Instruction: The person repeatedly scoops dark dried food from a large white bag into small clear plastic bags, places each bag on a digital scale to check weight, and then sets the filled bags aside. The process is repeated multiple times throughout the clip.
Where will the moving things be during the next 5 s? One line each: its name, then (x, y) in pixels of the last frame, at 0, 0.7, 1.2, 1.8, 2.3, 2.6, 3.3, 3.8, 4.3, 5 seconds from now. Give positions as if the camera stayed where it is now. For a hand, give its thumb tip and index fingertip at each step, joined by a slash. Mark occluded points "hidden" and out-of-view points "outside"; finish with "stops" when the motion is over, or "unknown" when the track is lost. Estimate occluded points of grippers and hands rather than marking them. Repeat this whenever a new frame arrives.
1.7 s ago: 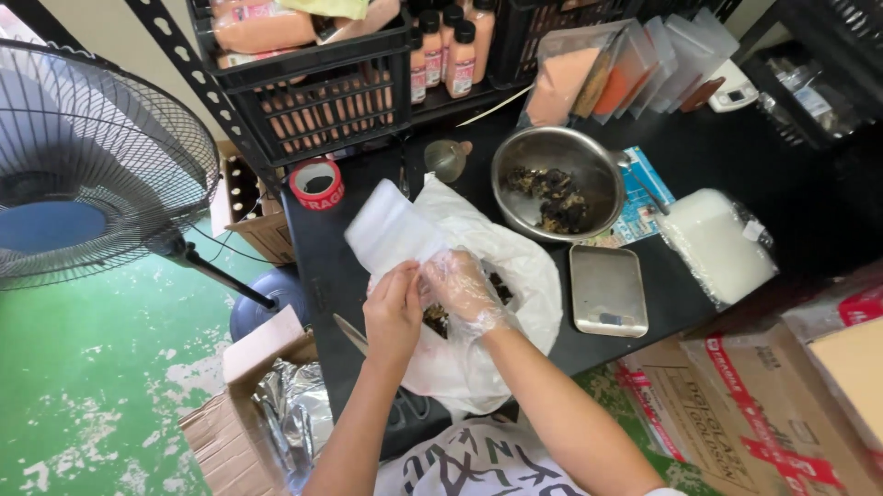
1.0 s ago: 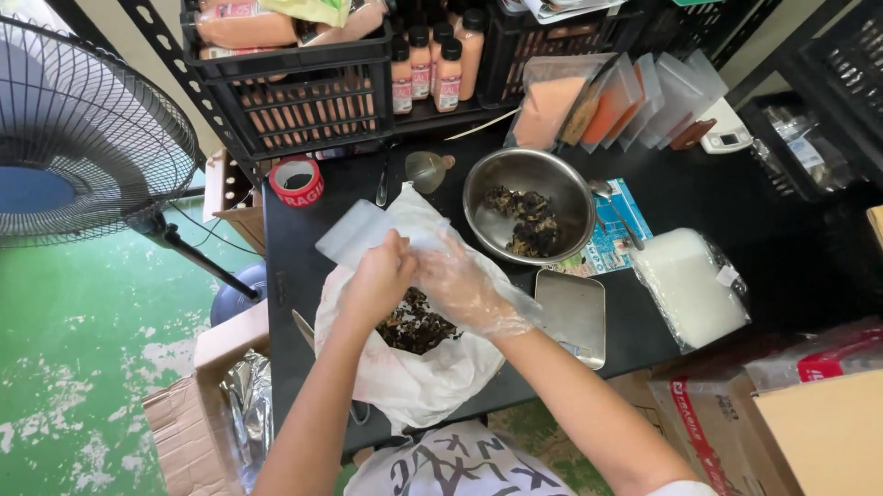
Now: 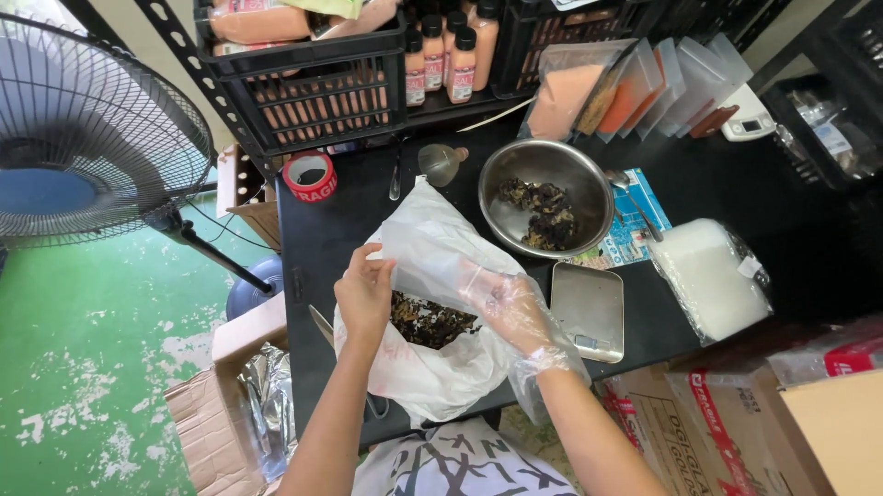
small clear plastic zip pouch: (439, 270) (457, 272) (458, 291) (506, 235) (552, 242) (554, 269) (519, 259) (513, 275) (508, 281) (510, 286)
large black and tan dried mushroom clump: hidden hidden hidden hidden hidden hidden (556, 228) (552, 227) (563, 201) (560, 189)
left hand: (388, 263)/(379, 249) (400, 266)/(407, 271) (463, 316)/(477, 277) (525, 237)/(486, 198) (562, 235)/(531, 181) (550, 238)/(549, 194) (512, 233)/(505, 196) (501, 241)/(501, 205) (490, 244)/(501, 211) (490, 246)/(506, 217)
right hand: (464, 303)/(465, 296) (508, 289)/(496, 267) (536, 248)/(533, 250) (529, 237)/(527, 232) (572, 181)/(572, 154) (585, 205)/(559, 188) (550, 186)/(553, 169) (535, 241)/(539, 220) (571, 184)/(569, 183) (572, 186)/(575, 175)

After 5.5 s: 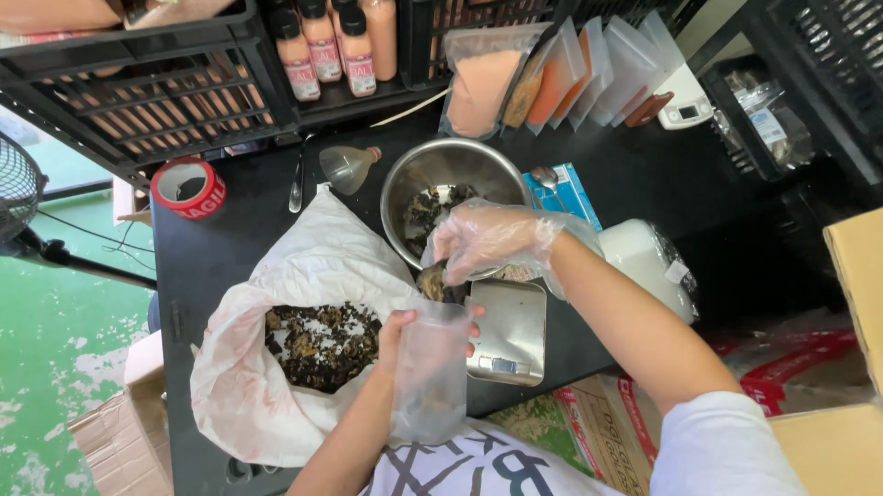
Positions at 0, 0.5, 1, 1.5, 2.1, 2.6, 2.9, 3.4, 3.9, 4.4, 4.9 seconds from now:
small clear plastic zip pouch: (430, 372) (434, 383) (435, 389) (431, 386) (390, 382) (402, 382) (427, 379) (432, 393) (442, 396) (456, 424) (459, 442)
large black and tan dried mushroom clump: (440, 284) (440, 323) (436, 365) (434, 392) (396, 383) (408, 376) (431, 380) (432, 399) hidden hidden hidden
black dried mushroom piece: hidden hidden hidden (430, 242) (443, 236) (451, 233) (425, 258) (420, 346) hidden hidden hidden
left hand: (411, 309)/(478, 303) (412, 319)/(473, 315) (408, 334)/(473, 327) (404, 337)/(469, 323) (350, 332)/(391, 283) (372, 325)/(410, 285) (393, 320)/(436, 282) (403, 327)/(464, 313) (458, 343)/(443, 348) (468, 371)/(484, 394) (499, 464)/(511, 427)
right hand: (453, 284)/(435, 267) (457, 335)/(456, 327) (452, 336)/(436, 328) (411, 332)/(394, 332) (425, 250)/(418, 240) (443, 249)/(431, 206) (429, 259)/(414, 252) (432, 343)/(424, 345) (445, 342)/(446, 339) (474, 406)/(473, 389) (501, 392)/(505, 385)

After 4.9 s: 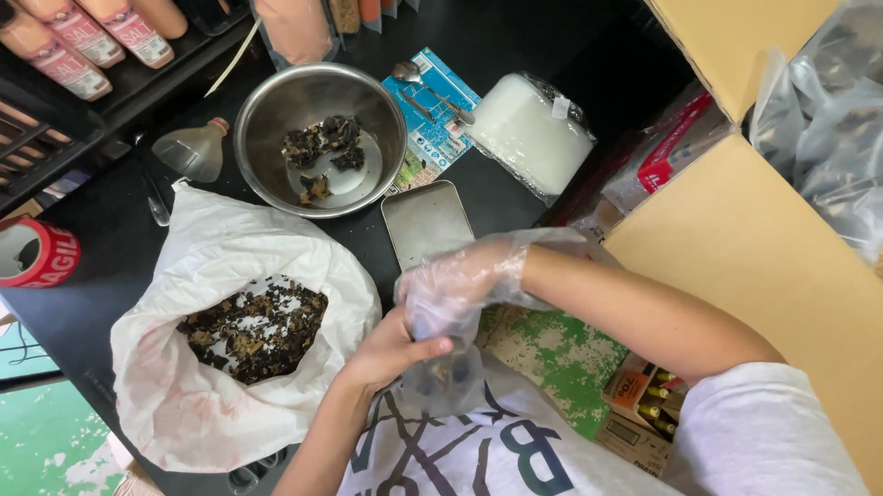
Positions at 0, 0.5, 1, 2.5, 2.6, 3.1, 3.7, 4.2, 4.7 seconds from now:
small clear plastic zip pouch: (444, 355) (442, 218) (465, 192) (438, 217) (438, 217) (438, 217) (438, 217) (428, 212) (441, 225)
small tan dried mushroom piece: (315, 189) (315, 189) (315, 189) (315, 189) (315, 189) (315, 189) (366, 175) (431, 158) (438, 205)
left hand: (455, 352)/(457, 317) (430, 292)/(419, 249) (425, 278)/(409, 284) (392, 259)/(371, 225) (392, 258)/(373, 224) (390, 267)/(375, 235) (341, 309)/(336, 289) (412, 232)/(419, 216) (427, 222)/(428, 219)
right hand: (436, 292)/(440, 285) (445, 211)/(451, 217) (484, 158)/(489, 156) (458, 206)/(453, 195) (459, 208)/(454, 197) (422, 189)/(417, 185) (323, 193)/(315, 190) (433, 186)/(436, 151) (449, 213)/(436, 202)

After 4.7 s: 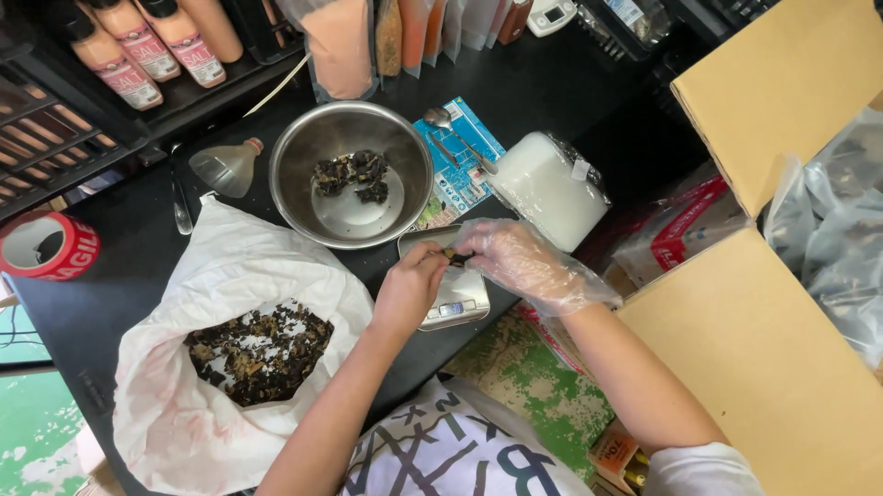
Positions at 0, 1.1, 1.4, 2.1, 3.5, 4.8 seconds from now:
left hand: (442, 269)/(444, 266) (414, 278)/(419, 265) (414, 279)/(417, 266) (272, 376)/(269, 369) (287, 372)/(284, 352) (259, 393)/(260, 376)
right hand: (467, 266)/(456, 254) (508, 250)/(498, 250) (485, 257)/(478, 257) (290, 364)/(282, 363) (465, 259)/(470, 263) (273, 361)/(278, 346)

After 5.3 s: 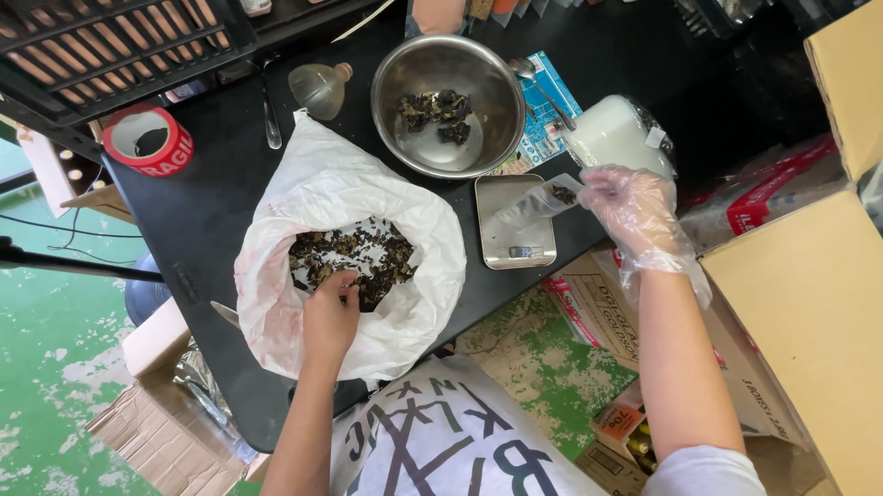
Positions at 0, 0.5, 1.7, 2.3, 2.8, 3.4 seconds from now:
small clear plastic zip pouch: (538, 205) (538, 205) (486, 356) (482, 361) (470, 366) (473, 356)
left hand: (353, 289)/(355, 275) (343, 291)/(344, 277) (499, 319)/(494, 333) (502, 352)/(497, 345) (497, 339)/(489, 305) (487, 354)/(490, 323)
right hand: (580, 191)/(581, 176) (365, 284)/(362, 267) (511, 316)/(497, 312) (519, 319)/(498, 311) (473, 337)/(460, 324) (482, 291)/(474, 296)

